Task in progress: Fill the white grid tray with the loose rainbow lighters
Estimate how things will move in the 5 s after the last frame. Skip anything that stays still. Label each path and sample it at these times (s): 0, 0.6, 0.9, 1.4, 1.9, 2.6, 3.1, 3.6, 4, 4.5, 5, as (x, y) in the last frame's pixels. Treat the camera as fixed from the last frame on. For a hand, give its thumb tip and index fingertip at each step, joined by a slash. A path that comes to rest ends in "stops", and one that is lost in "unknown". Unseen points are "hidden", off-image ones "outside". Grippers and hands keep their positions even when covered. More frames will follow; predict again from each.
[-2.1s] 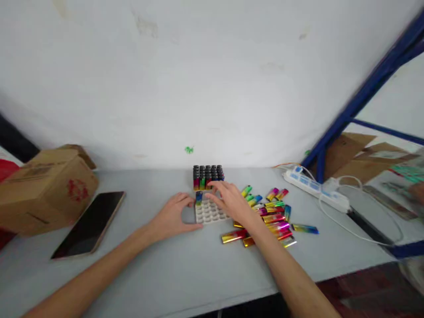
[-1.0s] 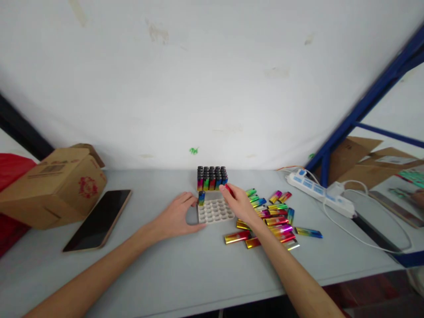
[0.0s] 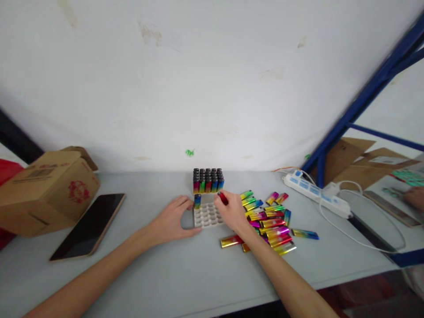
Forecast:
red and gold lighter: (223, 199) (212, 206) (202, 205) (198, 202) stops
green and gold lighter: (246, 195) (246, 195) (246, 195) (246, 195) (243, 197) (226, 197) (224, 197) (221, 201) (222, 198) (207, 205) (199, 206)
right hand: (213, 196)/(222, 206) (206, 199)/(215, 209) (201, 207)/(202, 210) (206, 206)/(210, 206) (243, 199)/(242, 198) (221, 185)/(221, 199) (214, 192)/(223, 206) (208, 196)/(219, 209) (211, 193)/(217, 202) (202, 204)/(205, 209) (199, 210)/(207, 209)

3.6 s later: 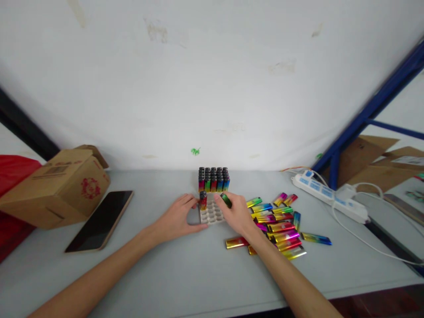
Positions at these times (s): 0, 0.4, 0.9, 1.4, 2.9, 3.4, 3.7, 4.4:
green and gold lighter: (227, 201) (228, 197) (212, 204) (204, 205) stops
green and gold lighter: (254, 202) (254, 202) (254, 202) (254, 202) (230, 199) (229, 193) (232, 197) (230, 198)
right hand: (214, 195)/(225, 208) (217, 192)/(223, 202) (207, 203)/(210, 208) (205, 208)/(213, 208) (222, 190)/(219, 197) (219, 189)/(225, 202) (220, 190)/(230, 204) (218, 193)/(224, 206)

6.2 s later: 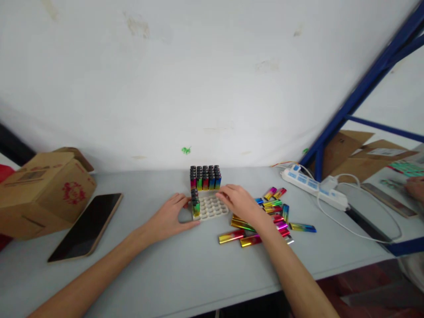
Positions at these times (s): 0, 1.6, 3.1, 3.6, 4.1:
blue and gold lighter: (258, 201) (225, 180) (213, 203) (196, 209) (190, 213)
right hand: (215, 196)/(216, 198) (217, 181)/(221, 193) (208, 194)/(217, 205) (195, 210)/(202, 209) (206, 205)/(214, 205)

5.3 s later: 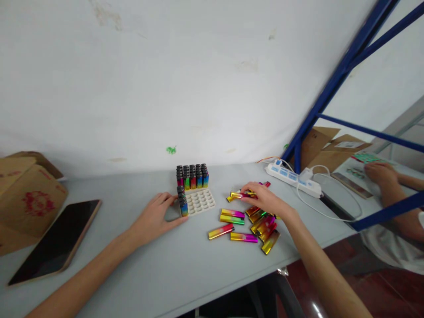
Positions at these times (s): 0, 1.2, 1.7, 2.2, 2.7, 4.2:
white grid tray: (198, 202) (194, 207) (193, 208) (196, 210) (195, 212) (191, 207)
magenta and gold lighter: (240, 194) (225, 176) (225, 175) (210, 182) (193, 196) (183, 195)
left hand: (187, 215)/(179, 206) (189, 219)/(178, 206) (187, 221)/(177, 207) (189, 223)/(179, 209) (190, 224)/(180, 210) (183, 219)/(173, 206)
right hand: (241, 198)/(241, 195) (214, 170)/(224, 184) (215, 168)/(224, 183) (202, 179)/(208, 190) (186, 197)/(195, 203) (229, 219)/(222, 203)

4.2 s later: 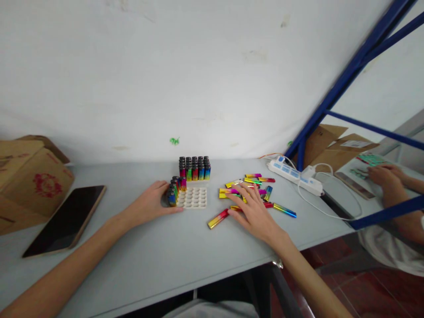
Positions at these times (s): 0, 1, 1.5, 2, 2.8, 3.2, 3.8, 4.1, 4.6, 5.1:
red and gold lighter: (219, 218) (207, 173) (209, 182) (205, 185) (198, 191) (187, 190) stops
silver and gold lighter: (234, 184) (234, 184) (234, 184) (234, 184) (234, 184) (234, 184) (233, 182) (230, 176) (220, 171) (206, 181)
right hand: (228, 211)/(223, 196) (204, 161)/(205, 170) (205, 170)/(213, 188) unknown

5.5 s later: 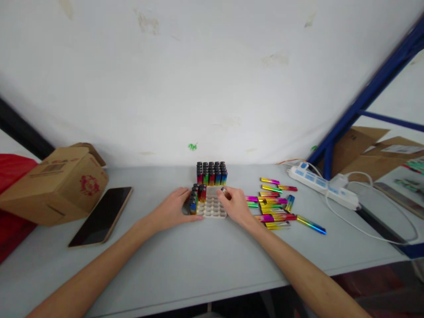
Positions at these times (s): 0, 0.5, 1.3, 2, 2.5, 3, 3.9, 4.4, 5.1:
silver and gold lighter: (225, 192) (224, 192) (221, 192) (210, 198) (204, 199) stops
magenta and gold lighter: (252, 199) (252, 199) (252, 199) (252, 199) (252, 199) (245, 199) (229, 185) (225, 194) (224, 195)
right hand: (216, 192)/(226, 202) (215, 192)/(224, 202) (214, 191)/(220, 199) (209, 194)/(214, 202) (201, 202)/(207, 203) (247, 198)/(243, 197) (228, 178)/(227, 183) (215, 189)/(229, 201) (216, 190)/(226, 202)

